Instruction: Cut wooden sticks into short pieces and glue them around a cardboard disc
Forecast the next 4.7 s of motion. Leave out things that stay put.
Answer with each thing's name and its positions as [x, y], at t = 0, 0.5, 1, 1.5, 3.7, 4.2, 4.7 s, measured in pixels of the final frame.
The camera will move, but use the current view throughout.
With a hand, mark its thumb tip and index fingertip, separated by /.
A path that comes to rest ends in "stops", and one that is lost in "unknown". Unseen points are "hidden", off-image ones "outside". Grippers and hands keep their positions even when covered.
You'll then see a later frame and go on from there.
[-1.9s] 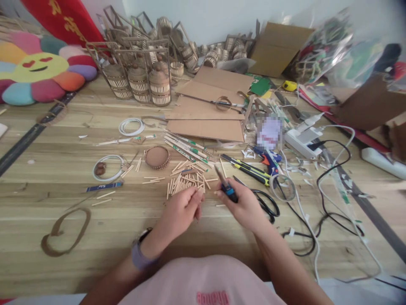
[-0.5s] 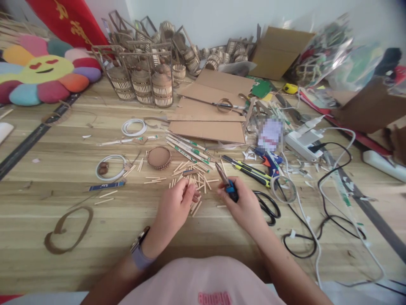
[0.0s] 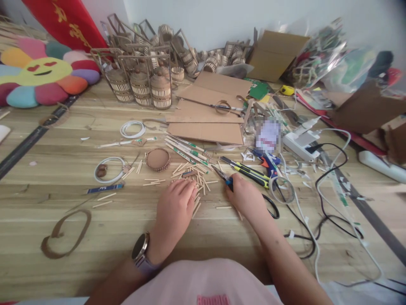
blue-handled pliers: [227, 180] [226, 181] [235, 179] [228, 175] [288, 181] [269, 185] [226, 194]
long wooden stick: [222, 171] [222, 171] [222, 171] [190, 170] hidden hidden hidden
left hand: [194, 189]/[199, 184] [218, 216]/[220, 220] [217, 205]/[219, 216] [199, 185]/[199, 196] unknown
right hand: [231, 187]/[231, 186] [235, 187]/[233, 185] [233, 187]/[231, 184] [214, 177]/[219, 178] [281, 184]/[280, 174] [263, 189]/[258, 177] [206, 202]/[211, 191]

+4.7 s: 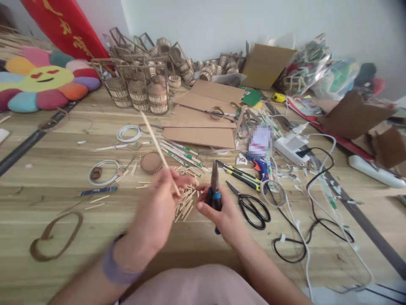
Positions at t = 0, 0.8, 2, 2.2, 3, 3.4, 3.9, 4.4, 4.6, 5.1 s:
blue-handled pliers: [215, 196] [206, 199] [212, 194] [212, 193] [225, 222] [217, 220] stops
long wooden stick: hidden [181, 164] [183, 170] [186, 167] [206, 182] [213, 191] [214, 193] [216, 195] stops
short wooden stick piece: hidden hidden hidden hidden [198, 205] [199, 212] stops
right hand: [195, 204]/[201, 193] [198, 201]/[197, 204] [198, 202]/[205, 188] [194, 206]/[205, 188] [224, 232]/[220, 231] [217, 231]/[207, 225] [216, 237]/[209, 230] [219, 240]/[212, 234] [219, 240]/[210, 232] [217, 239]/[207, 227]

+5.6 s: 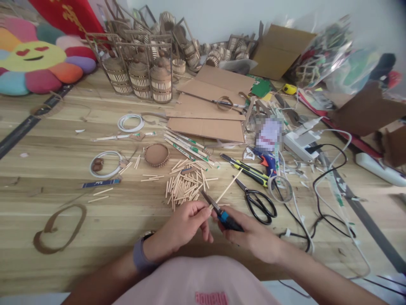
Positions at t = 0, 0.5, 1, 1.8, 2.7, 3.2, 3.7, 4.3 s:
blue-handled pliers: [224, 218] [238, 201] [219, 195] [222, 192] [216, 202] [211, 200] [223, 199] [228, 215]
long wooden stick: [226, 190] [224, 180] [227, 186] [227, 186] [221, 187] [204, 174] [204, 175] [219, 191]
left hand: [216, 205]/[215, 220] [205, 199]/[206, 210] [201, 203]/[200, 208] [201, 200]/[201, 209] [216, 204]/[213, 215] [209, 194]/[208, 203] [208, 191]/[207, 203] [219, 208]/[217, 219]
right hand: [227, 235]/[216, 224] [228, 200]/[226, 197] [215, 196]/[216, 197] [214, 193]/[216, 195] [213, 206]/[204, 192] [199, 209]/[205, 190] [207, 211]/[211, 196] [225, 229]/[222, 226]

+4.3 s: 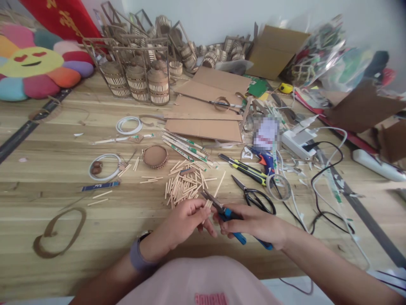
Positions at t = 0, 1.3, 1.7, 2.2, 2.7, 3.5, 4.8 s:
blue-handled pliers: [227, 214] [225, 216] [225, 215] [225, 215] [225, 216] [217, 194] [215, 198]
left hand: [217, 207]/[217, 219] [219, 211]/[215, 225] [218, 209]/[214, 222] [216, 207]/[214, 223] [217, 207]/[211, 223] [199, 203]/[201, 209] [211, 200]/[207, 211]
right hand: [223, 228]/[221, 226] [220, 228]/[223, 228] [218, 228]/[216, 224] [221, 230]/[216, 224] [215, 227]/[220, 227] [213, 195]/[211, 192] [209, 202]/[199, 189]

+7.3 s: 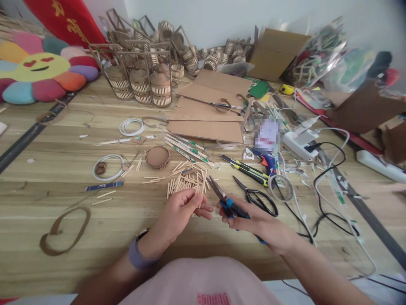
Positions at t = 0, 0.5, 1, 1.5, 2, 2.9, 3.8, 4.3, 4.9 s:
blue-handled pliers: [228, 205] [224, 210] [224, 211] [224, 213] [224, 214] [223, 212] [243, 194] [217, 197] [212, 195]
long wooden stick: [204, 184] [214, 196] [215, 197] [215, 199] [215, 199] [214, 197] [203, 188] hidden hidden
short wooden stick piece: [199, 191] [204, 201] [205, 202] [206, 204] [205, 202] [204, 200] hidden hidden hidden
left hand: [207, 192]/[205, 204] [217, 205]/[213, 219] [217, 205]/[211, 222] [216, 206]/[211, 222] [214, 202]/[213, 217] [214, 201]/[213, 214] [201, 192]/[203, 204] [200, 205]/[204, 206] [193, 201]/[195, 206]
right hand: [227, 221]/[220, 212] [229, 230]/[223, 225] [227, 230]/[223, 224] [227, 230]/[223, 226] [228, 232]/[217, 223] [225, 229]/[217, 222] [227, 200]/[228, 198] [214, 198]/[214, 198] [211, 197]/[210, 198]

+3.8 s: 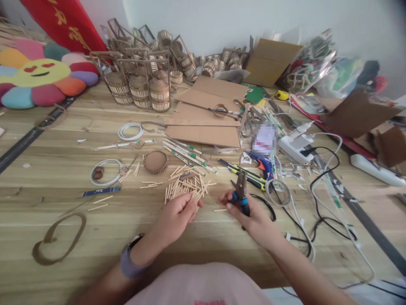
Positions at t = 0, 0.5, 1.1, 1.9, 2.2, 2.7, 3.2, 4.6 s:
blue-handled pliers: [240, 199] [215, 201] [210, 199] [227, 192] [230, 221] [227, 221] [220, 217] [219, 219]
long wooden stick: [200, 192] hidden hidden [206, 195] [208, 196] [205, 195] [212, 200] [214, 202]
left hand: [198, 197]/[200, 209] [198, 210]/[202, 211] [191, 206]/[193, 211] [197, 201]/[199, 212] [203, 199]/[205, 215] [203, 198]/[205, 212] [209, 203]/[207, 220] [211, 205]/[212, 221]
right hand: [224, 205]/[225, 202] [212, 203]/[211, 203] [209, 202]/[208, 202] [216, 196]/[213, 192] [222, 232]/[219, 227] [222, 235]/[215, 226] [218, 235]/[212, 232] [218, 237]/[215, 233]

